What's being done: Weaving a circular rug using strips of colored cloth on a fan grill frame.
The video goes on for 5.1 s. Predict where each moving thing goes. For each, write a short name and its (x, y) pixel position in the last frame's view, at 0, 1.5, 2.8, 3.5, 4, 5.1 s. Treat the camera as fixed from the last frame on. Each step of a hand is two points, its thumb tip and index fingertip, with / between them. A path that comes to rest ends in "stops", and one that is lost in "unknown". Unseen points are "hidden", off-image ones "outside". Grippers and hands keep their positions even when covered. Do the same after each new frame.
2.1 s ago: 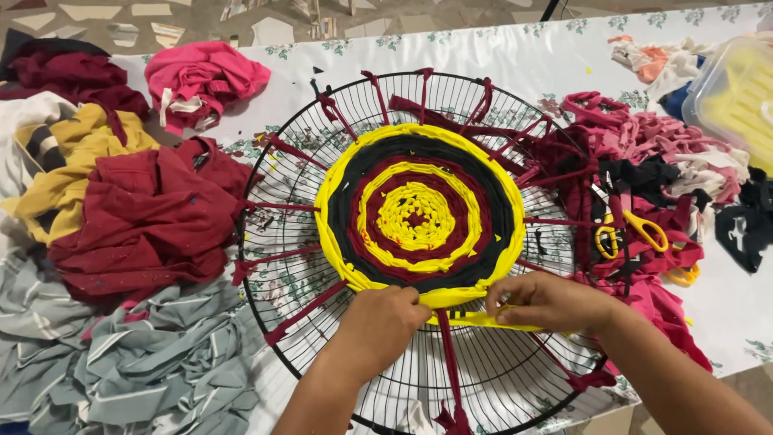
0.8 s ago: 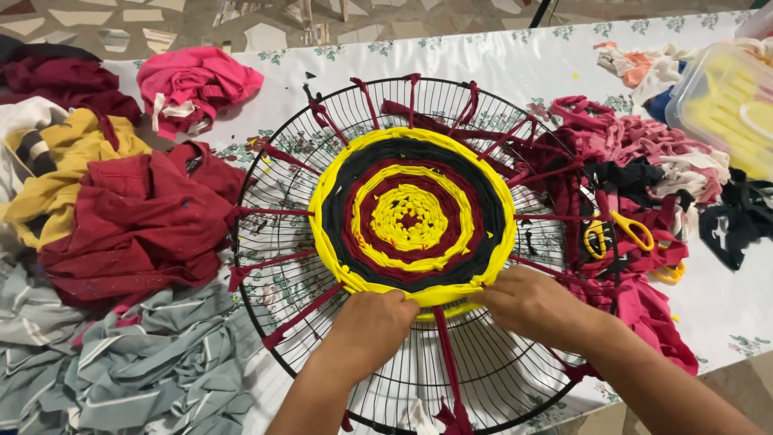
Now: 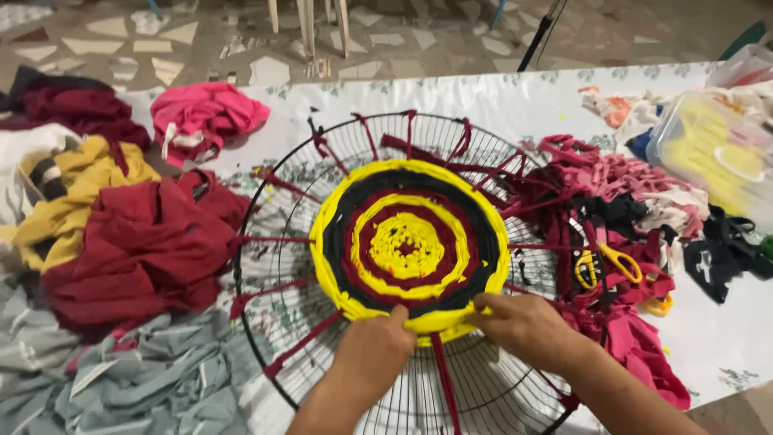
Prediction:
yellow cloth strip: (441, 325) (398, 323) (431, 305) (417, 317) (414, 319) (438, 313)
left hand: (400, 339)/(397, 343) (384, 331)/(386, 325) (388, 320)/(386, 319) (389, 325)/(394, 316) (388, 328)/(393, 319) (431, 324)/(441, 303)
right hand: (486, 327)/(466, 318) (410, 342)/(406, 335) (475, 302)/(469, 292) (447, 325)/(436, 306) (440, 325)/(437, 317) (456, 317)/(449, 308)

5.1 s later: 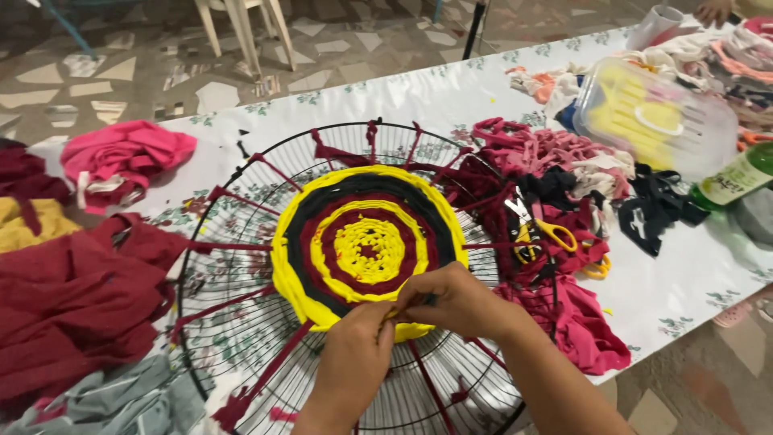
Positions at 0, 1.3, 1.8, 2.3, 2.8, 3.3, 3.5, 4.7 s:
yellow-handled scissors: (533, 225) (529, 225) (529, 228) (570, 199) (414, 260) (402, 260) (399, 259) (380, 328)
yellow cloth strip: (394, 317) (409, 331) (394, 322) (389, 307) (390, 292) (387, 295) (383, 294) (348, 293)
left hand: (389, 329)/(396, 307) (403, 348)/(404, 337) (392, 329)/(392, 321) (381, 314)/(383, 308) (374, 301)/(377, 292) (389, 302)/(388, 305) (385, 302)/(388, 305) (349, 301)/(356, 296)
right hand: (411, 317)/(403, 310) (534, 251)/(543, 220) (547, 251)/(540, 218) (548, 217)/(575, 194) (411, 301)/(407, 260) (396, 299)/(397, 262) (392, 297)/(393, 261) (367, 372)/(366, 319)

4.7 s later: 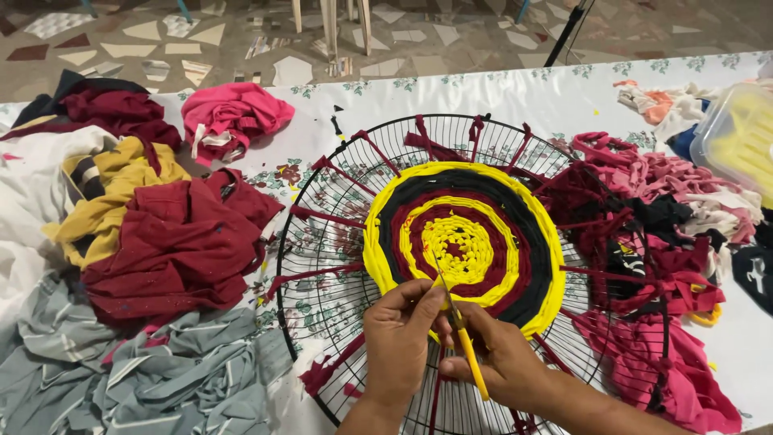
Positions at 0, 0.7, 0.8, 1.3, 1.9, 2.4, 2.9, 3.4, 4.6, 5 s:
yellow-handled scissors: (460, 327) (463, 334) (464, 337) (466, 337) (468, 337) (478, 339) (482, 337) (483, 339) (484, 280) (479, 317)
yellow cloth strip: (437, 286) (434, 283) (438, 286) (438, 292) (442, 294) (442, 303) (448, 298) (444, 301) (458, 299) (455, 304)
left hand: (438, 295)/(444, 292) (436, 292)/(440, 291) (439, 294)/(443, 294) (434, 293)/(440, 291) (442, 303)/(443, 297) (447, 309)/(448, 304) (444, 304)/(446, 298) (445, 308)/(449, 302) (443, 309)/(446, 303) (435, 301)/(448, 317)
right hand: (442, 369)/(442, 315) (446, 368)/(449, 324) (444, 377)/(452, 330) (446, 375)/(455, 336) (448, 375)/(461, 338) (464, 377)/(474, 337) (465, 380)/(470, 319) (470, 376)/(475, 329) (468, 319)/(466, 282) (475, 328)/(472, 293)

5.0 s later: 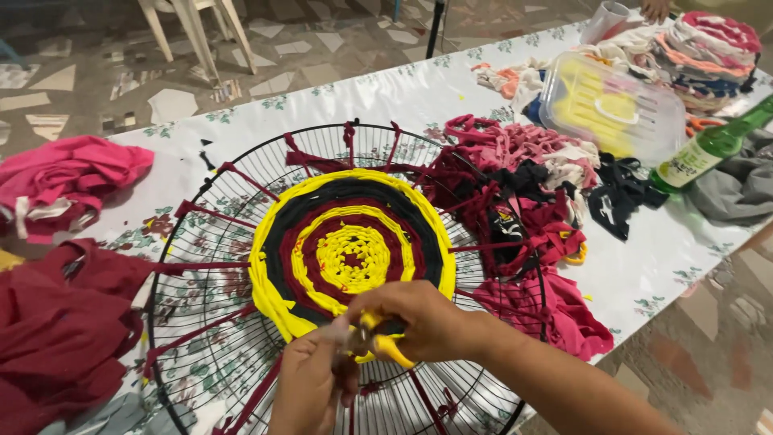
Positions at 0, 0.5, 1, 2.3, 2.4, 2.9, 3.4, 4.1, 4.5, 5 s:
yellow-handled scissors: (370, 337) (372, 317) (357, 303) (379, 343) (379, 342) (387, 340) (384, 340) (383, 343) (389, 346) (391, 348)
yellow cloth strip: (351, 327) (345, 319) (350, 320) (313, 308) (312, 307) (312, 306) (317, 306) (323, 306) (324, 308) (330, 311)
left hand: (337, 328)/(353, 340) (349, 328)/(352, 322) (360, 343)/(364, 322) (322, 320)/(318, 311) (323, 320)/(316, 309) (324, 319)/(316, 306) (329, 321)/(320, 305) (336, 328)/(326, 300) (339, 331)/(330, 302) (342, 335)/(333, 305)
right hand: (371, 347)/(356, 316) (374, 342)/(377, 321) (371, 325)/(334, 275) (375, 384)/(366, 335) (378, 387)/(368, 338) (391, 375)/(379, 359) (385, 382)/(373, 347) (384, 385)/(382, 350) stops

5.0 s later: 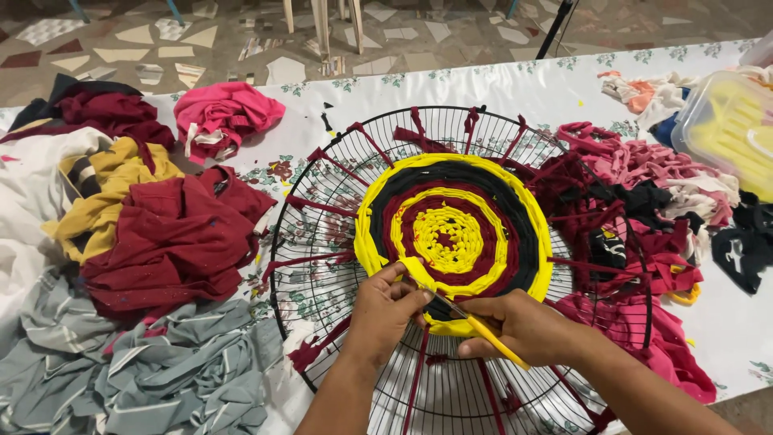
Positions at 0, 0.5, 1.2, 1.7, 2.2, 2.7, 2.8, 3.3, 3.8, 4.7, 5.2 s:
yellow-handled scissors: (471, 320) (469, 321) (500, 301) (438, 268) (453, 238) (456, 236) (456, 236) (462, 240) (462, 262) (464, 279) (461, 282)
yellow cloth strip: (418, 272) (418, 274) (413, 266) (419, 269) (429, 277) (428, 277) (426, 277) (433, 279) (443, 289) (449, 301) (454, 308)
left hand: (426, 296)/(420, 268) (427, 297)/(416, 269) (420, 285)/(416, 262) (432, 293)/(434, 271) (439, 291)/(431, 274) (424, 282)/(430, 284) (425, 281)/(429, 283) (443, 287)/(446, 281) (446, 308)/(442, 295) (441, 321)/(440, 322) (446, 323)/(447, 313)
right hand: (464, 354)/(463, 325) (461, 357)/(457, 321) (503, 334)/(500, 314) (443, 294)/(434, 266) (444, 276)/(440, 246) (441, 277)/(440, 246) (441, 279)/(439, 247) (449, 280)/(445, 251) (456, 297)/(450, 269) (463, 313)/(457, 278) (464, 300)/(459, 278)

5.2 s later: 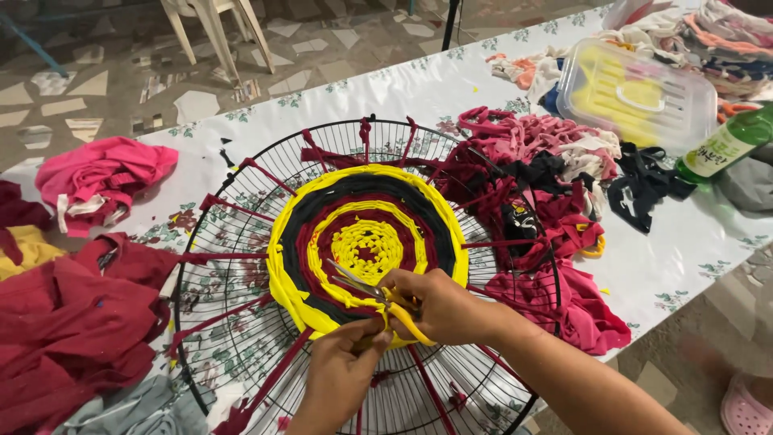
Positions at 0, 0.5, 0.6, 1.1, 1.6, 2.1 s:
yellow-handled scissors: (385, 301) (384, 307) (392, 301) (437, 254) (514, 169) (518, 184)
yellow cloth strip: (386, 326) (391, 330) (393, 330) (379, 329) (379, 338) (361, 360)
left hand: (384, 342)/(385, 331) (390, 351)/(398, 342) (387, 348)/(390, 340) (378, 348)/(379, 338) (375, 358)/(370, 346) (367, 374)/(363, 364)
right hand: (392, 318)/(382, 297) (395, 319)/(380, 300) (405, 332)/(380, 293) (462, 289)/(431, 254) (535, 190)/(538, 173) (535, 189)/(537, 185)

